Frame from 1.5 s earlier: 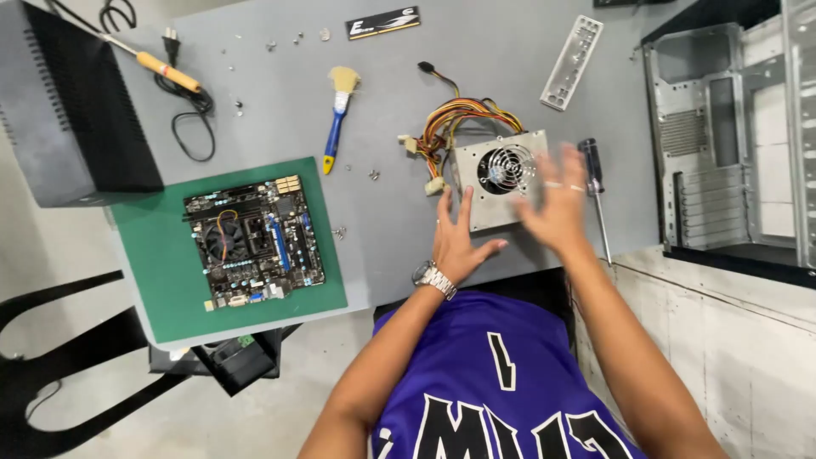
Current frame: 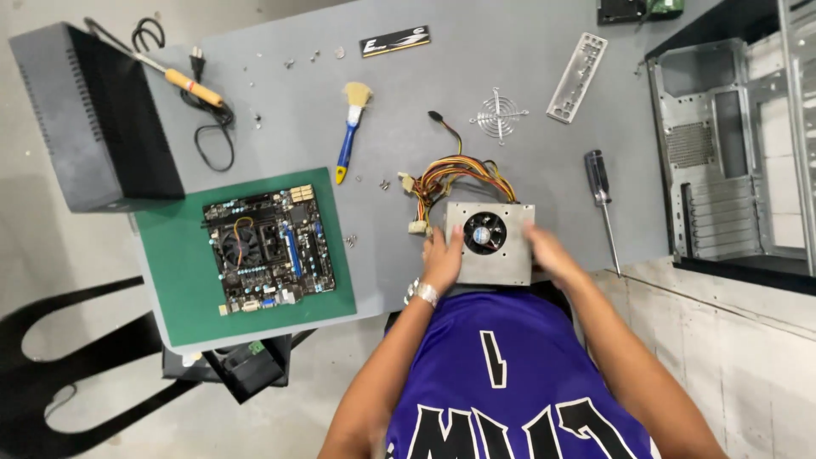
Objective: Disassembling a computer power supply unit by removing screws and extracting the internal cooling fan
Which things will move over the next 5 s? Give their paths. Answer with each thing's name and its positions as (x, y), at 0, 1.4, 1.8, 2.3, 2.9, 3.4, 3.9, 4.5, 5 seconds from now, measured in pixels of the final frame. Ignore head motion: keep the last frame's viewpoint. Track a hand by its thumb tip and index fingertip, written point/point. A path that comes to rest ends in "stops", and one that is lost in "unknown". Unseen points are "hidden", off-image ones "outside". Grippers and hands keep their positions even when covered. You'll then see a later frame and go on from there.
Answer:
power supply unit with coloured cables: (490, 244) (493, 216) (493, 216) (493, 216) (493, 206) (482, 214) (483, 217) (501, 212) (502, 210)
grey metal power supply cover: (492, 245) (568, 149) (529, 18) (530, 63) stops
black cooling fan: (485, 232) (490, 206) (490, 206) (490, 206) (525, 195) (563, 182) (560, 175) stops
screwdriver with dark translucent handle: (602, 201) (602, 201) (602, 201) (602, 201) (602, 201) (602, 201) (596, 203) (705, 191) (627, 190)
left hand: (460, 225)/(438, 228) (471, 190)/(470, 153) (427, 259)/(429, 254) (450, 241)/(444, 237) (499, 219)/(500, 201) (473, 261)/(472, 239) (477, 264)/(467, 243) (481, 196)/(465, 192) (486, 192)/(468, 186)
right hand: (513, 222)/(519, 228) (579, 183)/(593, 159) (549, 56)/(579, 54) (536, 170)/(542, 162) (503, 226)/(523, 196) (571, 197)/(572, 197) (588, 228)/(595, 223) (685, 189)/(698, 187) (606, 171)/(607, 186)

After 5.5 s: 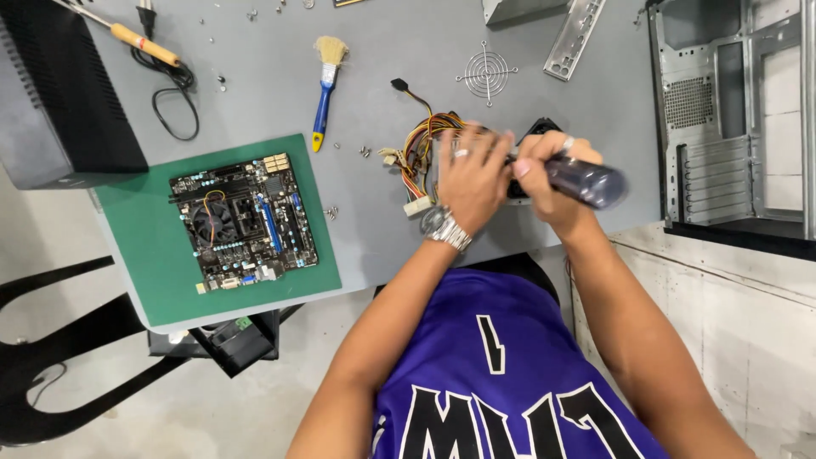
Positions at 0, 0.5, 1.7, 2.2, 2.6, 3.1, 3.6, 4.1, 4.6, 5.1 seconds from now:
screwdriver with dark translucent handle: (555, 172) (557, 176) (520, 234) (487, 226) (495, 254) (673, 206) (603, 149) (570, 132) (606, 134) (613, 119)
left hand: (513, 162)/(510, 135) (506, 146)/(512, 138) (505, 149)/(514, 137) (509, 158)/(521, 142) (509, 154)/(513, 133) (511, 151)/(510, 132) (510, 143)/(511, 132) (505, 143)/(509, 135) (513, 137)/(511, 129) (514, 138)/(512, 127)
right hand: (512, 157)/(537, 177) (557, 169)/(575, 174) (599, 147)/(547, 164) (471, 234)/(467, 223) (486, 241)/(497, 237) (613, 171)/(593, 199) (550, 124)/(549, 158) (522, 111)/(521, 149) (609, 99)/(633, 100) (666, 36)/(678, 37)

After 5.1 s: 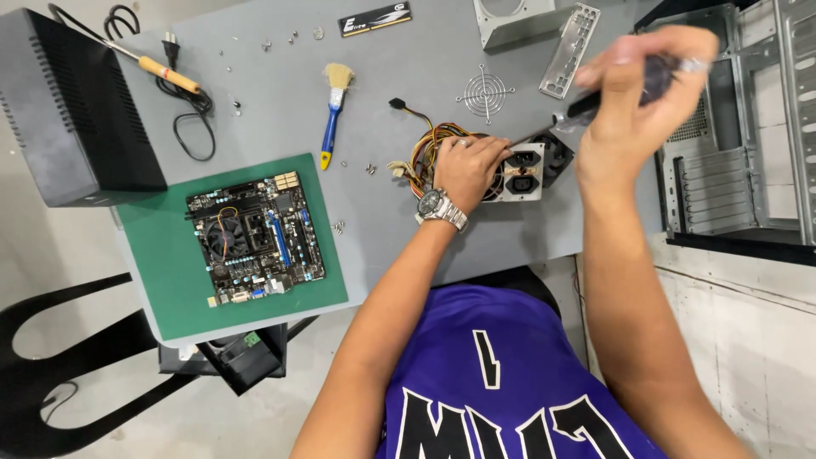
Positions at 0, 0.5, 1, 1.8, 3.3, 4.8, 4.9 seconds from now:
screwdriver with dark translucent handle: (574, 116) (569, 108) (577, 112) (577, 116) (547, 210) (548, 203) (554, 199)
left hand: (510, 150)/(508, 141) (510, 153)/(508, 143) (511, 149)/(507, 141) (510, 151)/(512, 141) (512, 139)/(507, 140) (517, 134)/(508, 132) (518, 133)/(508, 132)
right hand: (629, 48)/(643, 50) (652, 46)/(625, 46) (635, 68)/(639, 55) (665, 94)/(637, 30) (610, 229)/(626, 208) (615, 221)/(597, 193) (647, 202)/(644, 177)

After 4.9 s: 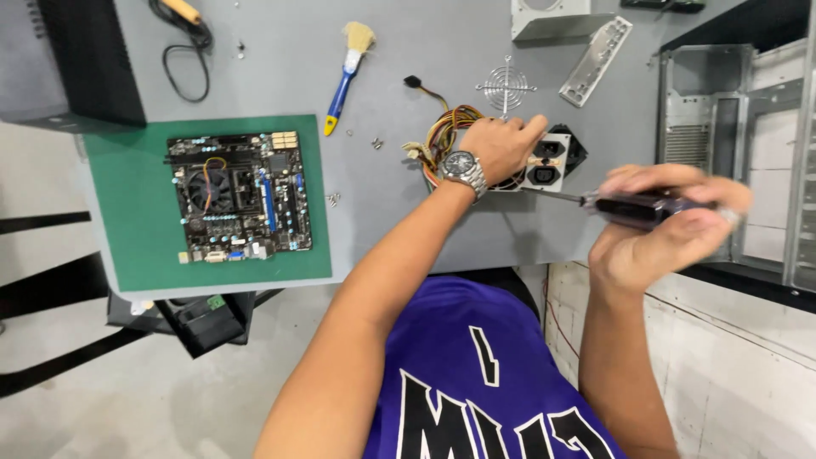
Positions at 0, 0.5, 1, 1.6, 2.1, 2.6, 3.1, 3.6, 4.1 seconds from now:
screwdriver with dark translucent handle: (597, 203) (593, 187) (616, 193) (606, 243) (624, 220) (634, 220) (633, 216) (620, 226) (620, 197)
left hand: (541, 132)/(531, 129) (540, 131)/(526, 130) (538, 130)/(524, 131) (544, 124)/(533, 127) (525, 120)/(540, 116) (522, 180)/(519, 171) (511, 142)/(529, 144) (524, 207)/(540, 162) (535, 188)/(514, 181)
right hand: (704, 220)/(693, 195) (728, 173)/(691, 149) (701, 185)/(691, 172) (594, 306)/(604, 277) (701, 239)/(701, 227) (721, 240)/(714, 225) (717, 237)/(718, 223) (706, 289)/(677, 237) (733, 217)/(701, 171)

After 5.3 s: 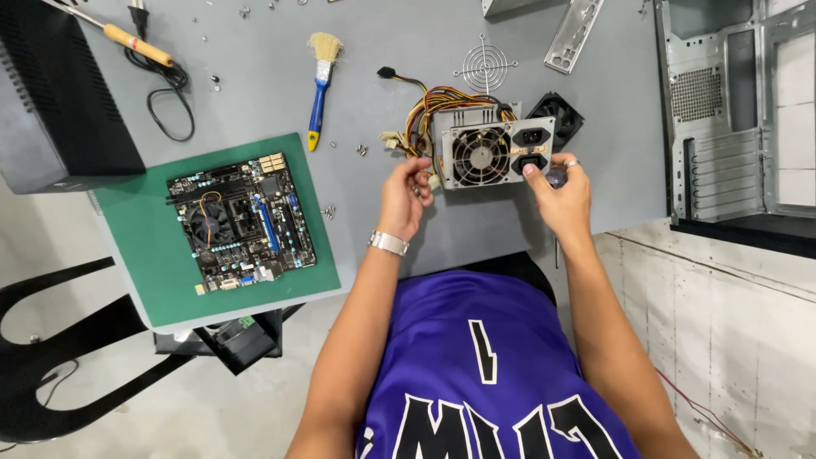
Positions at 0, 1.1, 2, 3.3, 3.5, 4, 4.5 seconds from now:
screwdriver with dark translucent handle: (556, 198) (550, 159) (498, 158) (441, 106) (430, 113) (450, 114) (447, 106)
left hand: (413, 160)/(428, 163) (460, 141)/(453, 153) (467, 139)/(452, 151) (485, 110)/(443, 98) (488, 112)/(444, 94) (477, 116)/(461, 119) (477, 111)/(460, 116)
right hand: (527, 170)/(544, 167) (582, 152)/(576, 162) (529, 164)/(512, 146) (492, 104)/(489, 33) (488, 65)/(471, 41) (490, 77)/(503, 34) (430, 114)/(479, 56)

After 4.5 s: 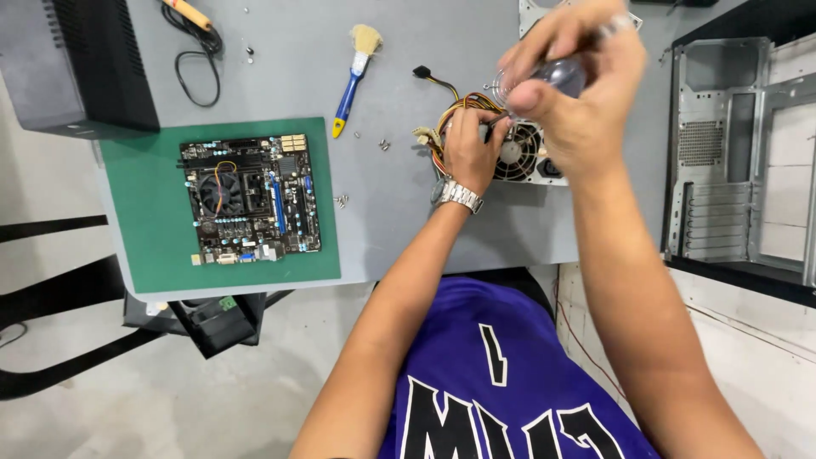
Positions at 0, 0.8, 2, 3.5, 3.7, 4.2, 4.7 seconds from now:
screwdriver with dark translucent handle: (529, 88) (559, 126) (597, 160) (599, 216) (578, 214) (545, 194) (556, 195)
left hand: (508, 119)/(490, 121) (510, 120)/(491, 122) (498, 122)/(488, 134) (503, 179)/(477, 134) (499, 180)/(482, 133) stops
right hand: (514, 92)/(562, 49) (586, 88)/(561, 143) (581, 151)/(594, 128) (644, 196)/(664, 206) (651, 227)/(658, 236) (610, 188)/(610, 202) (634, 191)/(626, 203)

